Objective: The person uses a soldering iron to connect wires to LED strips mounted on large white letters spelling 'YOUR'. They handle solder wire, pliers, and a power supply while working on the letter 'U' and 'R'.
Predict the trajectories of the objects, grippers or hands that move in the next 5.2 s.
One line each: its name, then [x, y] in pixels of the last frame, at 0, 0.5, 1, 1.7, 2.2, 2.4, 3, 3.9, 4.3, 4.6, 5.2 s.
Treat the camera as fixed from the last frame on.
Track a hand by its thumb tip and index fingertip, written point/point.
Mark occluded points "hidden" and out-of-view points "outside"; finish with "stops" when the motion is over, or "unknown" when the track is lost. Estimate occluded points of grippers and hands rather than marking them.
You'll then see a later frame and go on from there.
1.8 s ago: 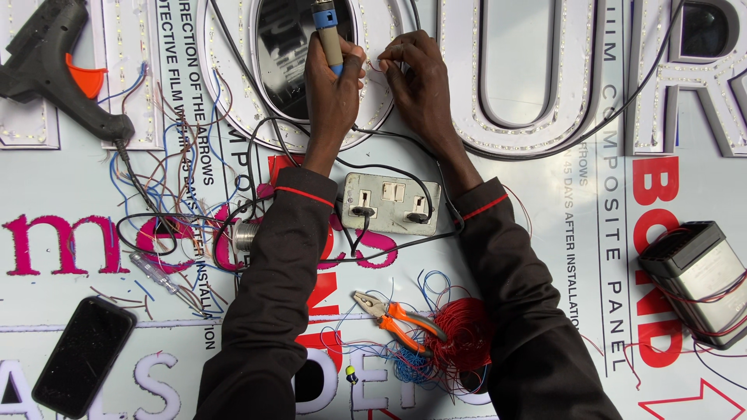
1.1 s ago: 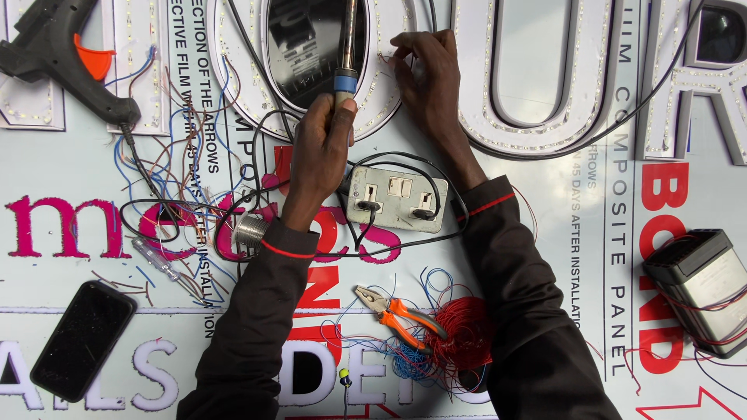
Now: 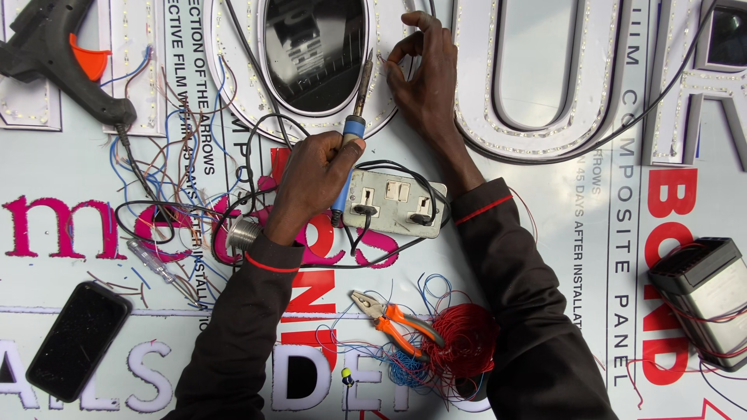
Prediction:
blue-handled soldering iron: [354, 128] [356, 125] [356, 126] [357, 125] [355, 124] [355, 125] [355, 125] [353, 127] [294, 141] [211, 191] [81, 275]
white double power socket box: [394, 204] [394, 204] [394, 204] [394, 204] [394, 204] [394, 204] [394, 204] [394, 204] [394, 204] [394, 204] [360, 253]
left hand: [362, 147]/[332, 174] [362, 143]/[335, 170] [363, 143]/[335, 170] [362, 142]/[335, 167] [359, 142]/[330, 166] [360, 142]/[331, 167] [360, 144]/[331, 168] [356, 145]/[329, 170] [311, 176]/[312, 191] [242, 212]/[278, 224] [89, 299]/[167, 301]
right hand: [390, 76]/[404, 28] [394, 75]/[403, 28] [394, 74]/[401, 31] [393, 74]/[399, 35] [395, 74]/[399, 36] [397, 73]/[399, 36] [396, 71]/[398, 34] [407, 76]/[389, 43] [429, 66]/[429, 25] [336, 254]/[324, 236] [369, 284]/[356, 290]

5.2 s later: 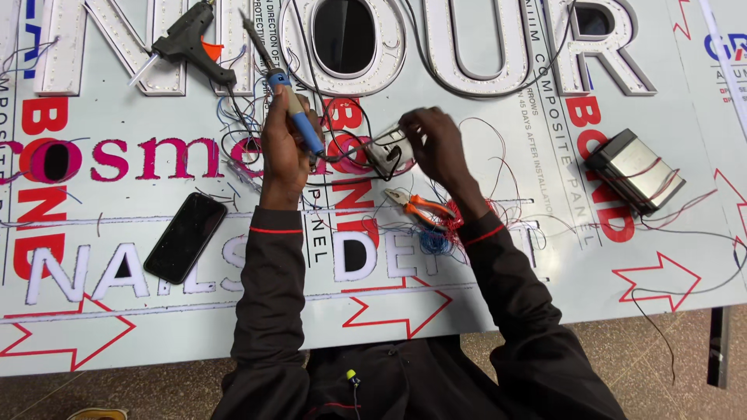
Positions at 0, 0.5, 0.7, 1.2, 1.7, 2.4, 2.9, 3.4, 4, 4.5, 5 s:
blue-handled soldering iron: [279, 81] [320, 96] [378, 83] [463, 105] [461, 110] [513, 116] [541, 135] [474, 142] [430, 124] [417, 140] [560, 130]
spool of solder wire: [305, 154] [305, 154] [305, 154] [305, 154] [305, 154] [305, 154] [305, 154] [307, 153] [331, 148] [392, 182] [511, 156]
white double power socket box: [391, 149] [404, 142] stops
left hand: [281, 93]/[308, 113] [331, 103]/[348, 132] [390, 94]/[393, 124] [481, 119]/[476, 122] [477, 123]/[472, 130] [513, 135]/[514, 144] [462, 187]/[470, 186] [318, 160]/[299, 127] [338, 169]/[313, 152] [352, 167]/[375, 158] [306, 115]/[319, 109]
right hand: [405, 134]/[399, 130] [464, 115]/[465, 119] [472, 166]/[463, 145] [469, 151]/[470, 131] [471, 152]/[483, 132] [492, 174]/[514, 130] [513, 163]/[515, 148] [460, 171]/[460, 160] [377, 174]/[400, 162] [378, 195]/[404, 179] [498, 159]/[523, 159]

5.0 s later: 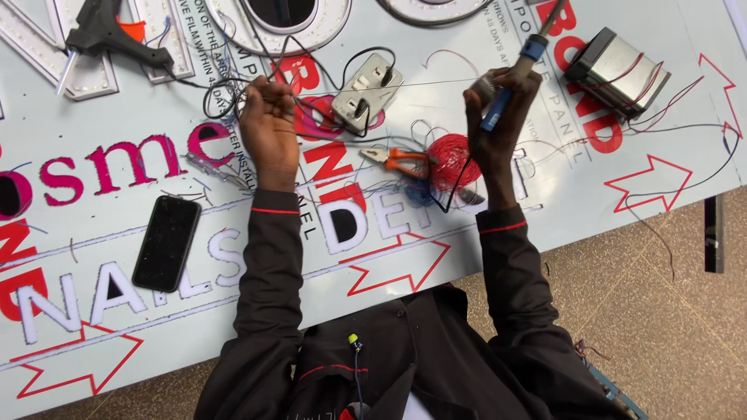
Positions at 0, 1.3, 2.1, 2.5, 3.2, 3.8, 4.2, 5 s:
blue-handled soldering iron: [533, 48] [560, 28] [544, 26] [561, 26] [564, 32] [557, 33] outside outside
spool of solder wire: [486, 89] [498, 79] [488, 78] stops
left hand: [253, 88]/[267, 78] [526, 16]/[532, 18] [506, 18]/[514, 19] [524, 70]/[531, 75] [494, 64]/[500, 66] [388, 49]/[392, 50] [398, 28]/[403, 37] outside
right hand: [471, 95]/[497, 90] [529, 73]/[538, 68] [514, 69]/[526, 59] [540, 68]/[554, 69] [547, 70]/[564, 72] [537, 68]/[544, 73] [555, 41]/[545, 30] outside

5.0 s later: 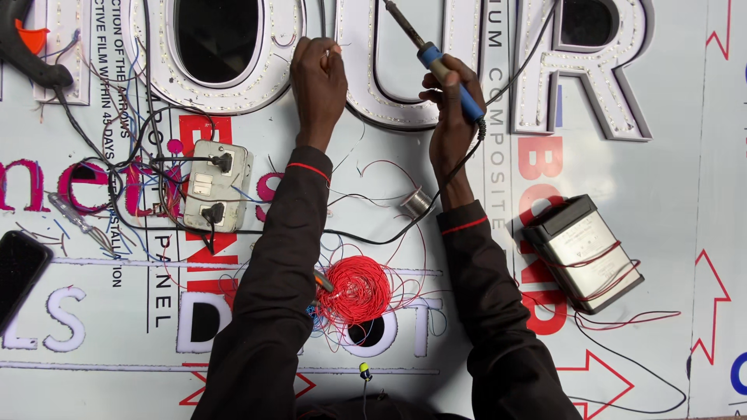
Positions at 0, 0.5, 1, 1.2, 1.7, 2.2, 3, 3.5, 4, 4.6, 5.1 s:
blue-handled soldering iron: [430, 55] [392, 76] [394, 58] [395, 60] [389, 64] [389, 63] [385, 67] [429, 38] [406, 38] outside outside
left hand: [335, 46]/[341, 46] [318, 38]/[325, 35] [323, 38]/[330, 39] [324, 40]/[331, 42] [329, 33]/[333, 37] [328, 40]/[333, 42] [327, 42]/[330, 44] [350, 45]/[341, 63] outside outside outside
right hand: [451, 80]/[444, 65] [400, 102]/[402, 89] [412, 75]/[410, 67] [412, 79]/[411, 71] [406, 76]/[405, 73] [404, 76]/[403, 71] [400, 88]/[399, 76] [418, 75]/[434, 51] [391, 82]/[395, 60] [398, 25]/[395, 1] [399, 19]/[398, 5]

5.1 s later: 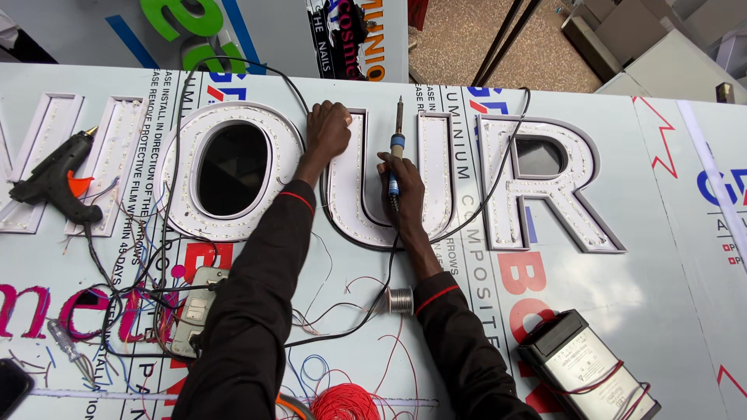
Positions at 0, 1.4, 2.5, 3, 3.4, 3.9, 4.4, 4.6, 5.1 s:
blue-handled soldering iron: [397, 142] [395, 140] [381, 142] [373, 141] [392, 140] [387, 149] [381, 156] stops
white LED strip: [340, 169] [348, 142] [309, 144] [310, 141] [323, 162] [334, 179] [317, 186] [305, 191] [309, 205]
left hand: [355, 119]/[352, 120] [338, 111]/[336, 86] [331, 83]/[333, 61] [336, 87]/[342, 74] unknown
right hand: [379, 165]/[377, 155] [380, 171]/[377, 157] [367, 181]/[366, 173] [358, 190]/[362, 179] [378, 181]/[376, 174] [391, 182]/[374, 166] [391, 183]/[379, 172] [366, 206]/[358, 204] [372, 222]/[365, 225]

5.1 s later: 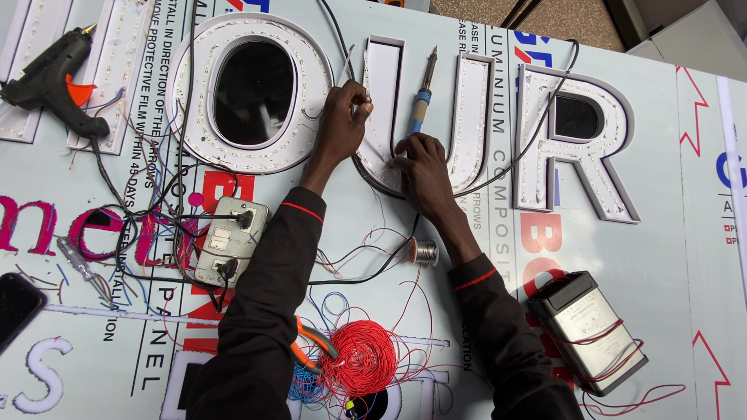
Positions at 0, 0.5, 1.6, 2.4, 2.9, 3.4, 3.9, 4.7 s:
white LED strip: [370, 142] [367, 132] [381, 114] [381, 119] [382, 119] [382, 120] [383, 116] [390, 105]
left hand: [375, 102]/[372, 100] [376, 106]/[372, 104] [397, 113]/[387, 107] [393, 116]/[390, 112] [395, 118]/[395, 108] [394, 114]/[392, 107] [392, 111]/[399, 100] [406, 71]/[411, 68]
right hand: [398, 171]/[390, 173] [398, 172]/[385, 165] [378, 158]/[381, 155] [384, 158]/[378, 155] [386, 174]/[381, 166] stops

